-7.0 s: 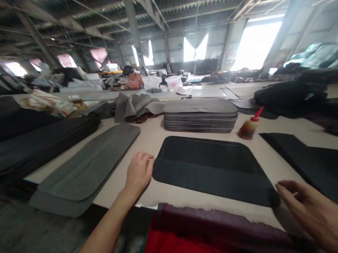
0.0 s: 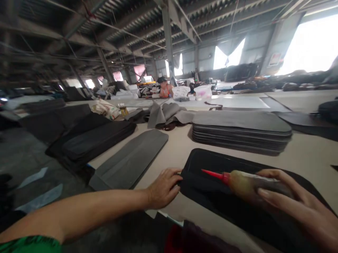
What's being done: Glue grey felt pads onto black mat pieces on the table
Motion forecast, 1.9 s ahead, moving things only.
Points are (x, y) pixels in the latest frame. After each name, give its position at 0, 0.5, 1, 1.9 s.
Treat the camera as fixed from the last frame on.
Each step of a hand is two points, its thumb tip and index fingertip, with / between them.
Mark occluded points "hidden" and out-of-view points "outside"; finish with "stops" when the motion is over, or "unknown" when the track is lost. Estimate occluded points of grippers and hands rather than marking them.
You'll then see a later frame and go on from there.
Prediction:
glue bottle with red nozzle: (247, 185) (218, 189) (206, 187) (200, 180)
right hand: (260, 187)/(256, 178) (220, 189)/(222, 181) (209, 187)/(208, 184) (206, 178)/(205, 176)

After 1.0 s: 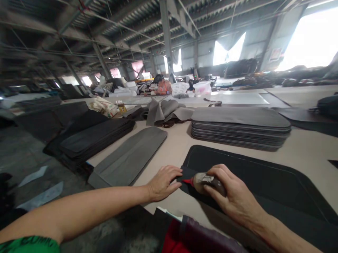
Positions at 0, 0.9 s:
glue bottle with red nozzle: (205, 183) (198, 177)
right hand: (208, 183)/(207, 181) (204, 175)/(204, 172)

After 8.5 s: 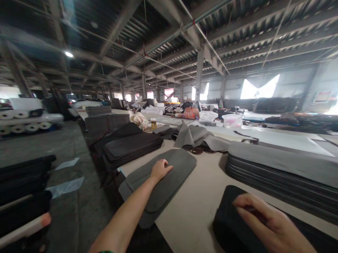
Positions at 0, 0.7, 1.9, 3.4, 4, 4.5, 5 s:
grey felt pad: (167, 179) (168, 180) (168, 179) (172, 170) (173, 169) (172, 173) (170, 177)
left hand: (171, 167)/(168, 165) (168, 167)/(167, 168) (168, 170)/(168, 165) (165, 162)/(163, 165) (167, 163)/(162, 155) (159, 172)/(162, 168) (161, 168)/(159, 171)

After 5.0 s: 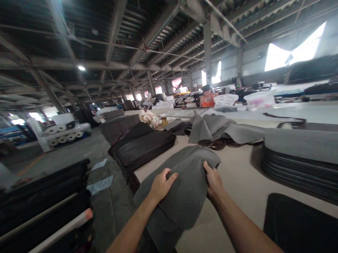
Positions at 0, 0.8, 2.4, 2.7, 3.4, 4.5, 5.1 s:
grey felt pad: (187, 181) (190, 167) hidden hidden hidden hidden hidden
grey felt pad: hidden (168, 184) (168, 184) (168, 184) (168, 184) (181, 183) (181, 184)
left hand: (175, 173)/(174, 175) (188, 180)/(187, 164) unknown
right hand: (203, 161)/(201, 161) (194, 166)/(190, 164) (192, 172)/(192, 169) (191, 172)/(192, 169) (189, 171)/(190, 170) (191, 172)/(191, 169) (192, 170)/(191, 168)

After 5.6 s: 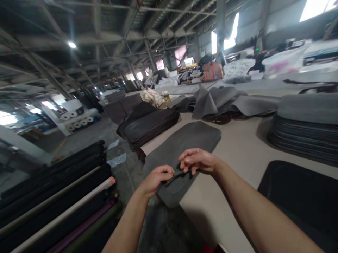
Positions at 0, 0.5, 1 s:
left hand: (174, 176)/(170, 178) (176, 177)/(175, 177) (174, 169)/(173, 174)
right hand: (186, 162)/(180, 160) (172, 152)/(175, 154) (177, 174)/(178, 176)

